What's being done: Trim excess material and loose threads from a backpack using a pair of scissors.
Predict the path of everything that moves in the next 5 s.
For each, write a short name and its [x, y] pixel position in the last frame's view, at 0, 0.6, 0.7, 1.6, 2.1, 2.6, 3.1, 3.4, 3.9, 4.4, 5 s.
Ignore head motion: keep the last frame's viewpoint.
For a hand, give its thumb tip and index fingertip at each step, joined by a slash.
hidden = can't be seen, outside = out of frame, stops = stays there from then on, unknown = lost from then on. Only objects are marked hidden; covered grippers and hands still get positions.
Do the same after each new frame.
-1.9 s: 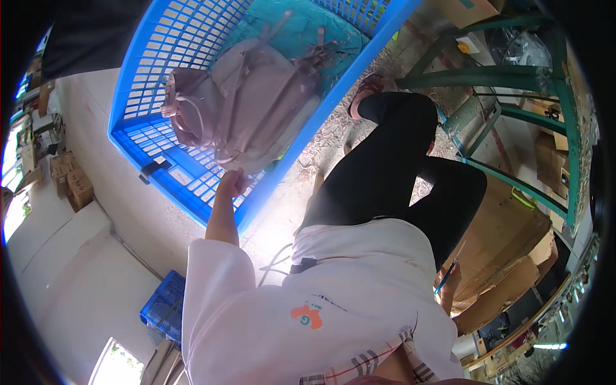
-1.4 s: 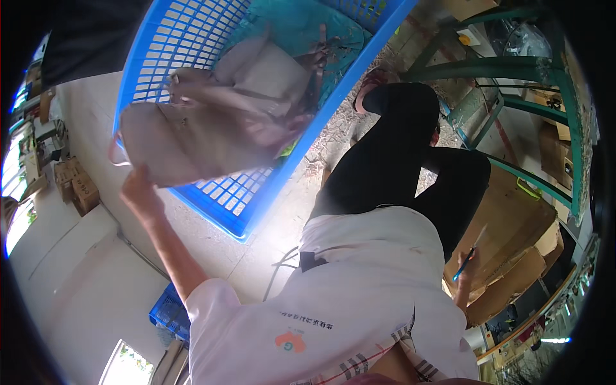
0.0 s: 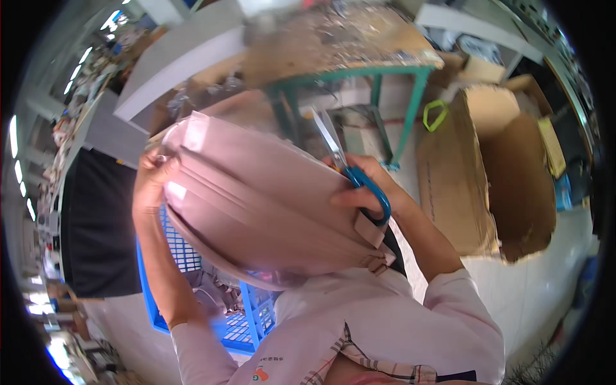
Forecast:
pink backpack: [269, 200] [272, 196] [270, 197] [267, 209] [266, 219] [267, 222] stops
scissors with teal and yellow handles: [348, 171] [417, 199] [417, 196] [369, 189] [362, 197] [345, 200] [334, 202] [321, 197] [316, 194] [305, 194] [302, 196]
left hand: [177, 164]/[177, 147] [180, 152]/[180, 131] [180, 153]/[179, 131] [175, 183]/[171, 166] [173, 196]/[168, 182] [172, 206]/[168, 189] [175, 211]/[169, 195] [177, 211]/[172, 200] [178, 214]/[173, 202] [182, 213]/[177, 206] [187, 215]/[177, 218]
right hand: [334, 205]/[325, 168] [403, 219]/[406, 185] [402, 216]/[409, 175] [369, 221]/[369, 183] [364, 220]/[360, 189] [348, 225]/[351, 192] [335, 228]/[341, 198] [319, 224]/[332, 191] [316, 224]/[326, 189] [303, 221]/[310, 182] [300, 223]/[302, 186]

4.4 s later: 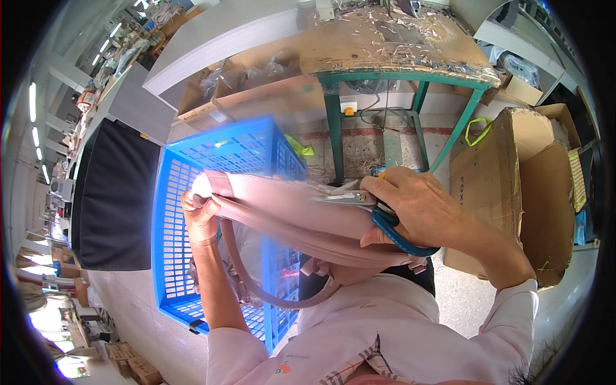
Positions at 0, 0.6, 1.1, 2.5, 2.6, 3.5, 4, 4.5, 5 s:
pink backpack: [300, 221] [298, 221] [300, 224] [321, 215] [331, 211] [349, 221] [346, 222] [345, 217] [339, 218]
scissors with teal and yellow handles: [371, 203] [365, 205] [365, 206] [398, 157] [416, 158] [412, 166] [398, 171] [449, 146] [379, 173]
left hand: [217, 205]/[210, 194] [222, 207]/[208, 208] [224, 209]/[212, 208] [237, 195]/[231, 175] [252, 183]/[246, 166] [252, 191]/[248, 163] [250, 196]/[245, 169] [262, 193]/[255, 175] [271, 195]/[265, 179]
right hand: [365, 233]/[377, 190] [360, 234]/[366, 193] [375, 220]/[369, 196] [380, 188]/[385, 157] [395, 192]/[403, 136] [398, 197]/[384, 164] [387, 202]/[376, 160] [419, 173]/[417, 133] [381, 204]/[371, 160]

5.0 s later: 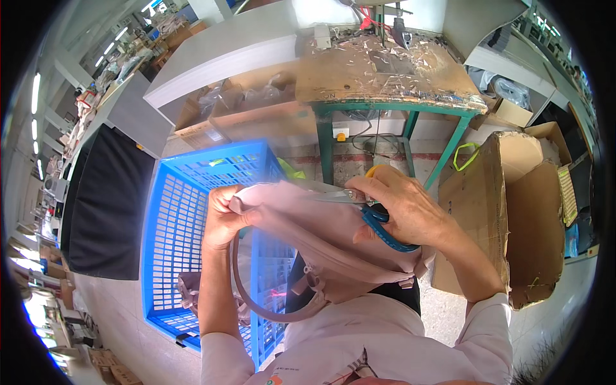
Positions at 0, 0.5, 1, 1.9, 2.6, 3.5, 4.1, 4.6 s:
pink backpack: [325, 241] [326, 242] [328, 239] [347, 229] [359, 187] [359, 101] [367, 112] [332, 129]
scissors with teal and yellow handles: [363, 200] [356, 201] [362, 195] [381, 182] [408, 151] [423, 102] [436, 145] [414, 191]
left hand: [263, 217]/[258, 202] [267, 217]/[265, 197] [280, 220]/[276, 201] [299, 204]/[298, 184] [302, 137]/[310, 118] [362, 37]/[354, 34] [355, 53]/[349, 42] [253, 138]/[256, 135]
right hand: [364, 228]/[355, 188] [360, 217]/[354, 189] [371, 208]/[362, 182] [382, 197]/[381, 168] [400, 176]/[403, 133] [402, 104]/[407, 99] [411, 152]/[416, 132] [395, 190]/[400, 175]

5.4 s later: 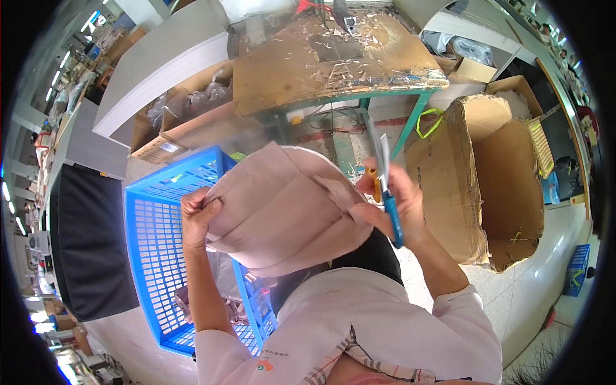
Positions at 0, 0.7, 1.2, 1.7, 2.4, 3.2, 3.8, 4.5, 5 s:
pink backpack: [287, 209] [273, 221] [262, 220] [254, 219] [246, 221] [252, 224] [254, 222] stops
scissors with teal and yellow handles: [384, 188] [365, 245] [385, 218] [369, 224] [357, 226] [357, 220] [353, 217] [351, 216] [347, 217]
left hand: [221, 203]/[218, 201] [190, 216]/[194, 202] [174, 213]/[177, 197] [168, 212]/[174, 196] [162, 220]/[169, 195] [169, 218]/[176, 205] [169, 219]/[176, 201] [172, 221]/[178, 209] [176, 224]/[182, 209]
right hand: [352, 212]/[367, 164] [347, 257]/[353, 240] [370, 247]/[382, 198] [353, 250]/[365, 205] [343, 249]/[355, 211] [349, 239]/[352, 203] [351, 234]/[347, 202] stops

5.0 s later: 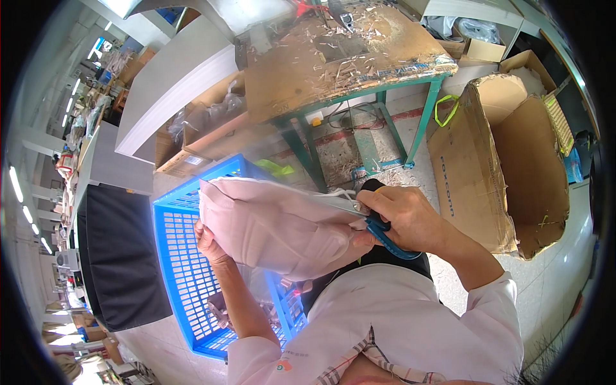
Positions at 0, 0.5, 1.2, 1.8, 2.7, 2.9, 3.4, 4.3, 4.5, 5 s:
pink backpack: [282, 229] [284, 231] [284, 231] [282, 231] [286, 230] [288, 228] [288, 229] [293, 231] [295, 231] [302, 231]
scissors with teal and yellow handles: [367, 214] [364, 215] [366, 217] [359, 213] [357, 207] [351, 201] [347, 198] [345, 200] [342, 196] [354, 194]
left hand: [204, 232]/[208, 218] [207, 233]/[209, 220] [208, 235]/[211, 223] [208, 236]/[212, 224] [213, 232]/[216, 226] [213, 234]/[216, 226] [214, 235]/[218, 230] [218, 236]/[221, 219] [221, 236]/[226, 219] [230, 230]/[235, 222]
right hand: [371, 226]/[363, 203] [362, 239]/[358, 200] [370, 235]/[362, 205] [359, 237]/[355, 202] [365, 226]/[348, 194] [364, 220]/[344, 187] [353, 215]/[342, 185] [345, 229]/[339, 187] [355, 207]/[339, 183] [368, 207]/[349, 183]

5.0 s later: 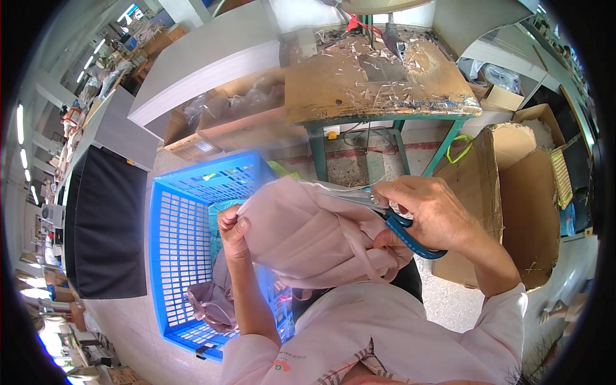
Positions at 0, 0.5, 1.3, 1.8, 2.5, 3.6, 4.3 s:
pink backpack: [318, 235] [326, 236] [338, 237] [352, 237] [364, 241] [363, 247] [362, 246]
scissors with teal and yellow handles: [385, 206] [398, 205] [419, 206] [434, 214] [439, 207] stops
left hand: [246, 221]/[250, 214] [257, 226]/[259, 212] [277, 224]/[275, 212] [302, 218]/[297, 210] [322, 219]/[310, 217] [328, 240]/[315, 225] [329, 238]/[319, 224]
right hand: [394, 220]/[384, 195] [395, 234]/[404, 199] [415, 225]/[422, 200] [429, 239]/[433, 211] [437, 239]/[437, 195] [441, 234]/[440, 201] [444, 222]/[441, 194]

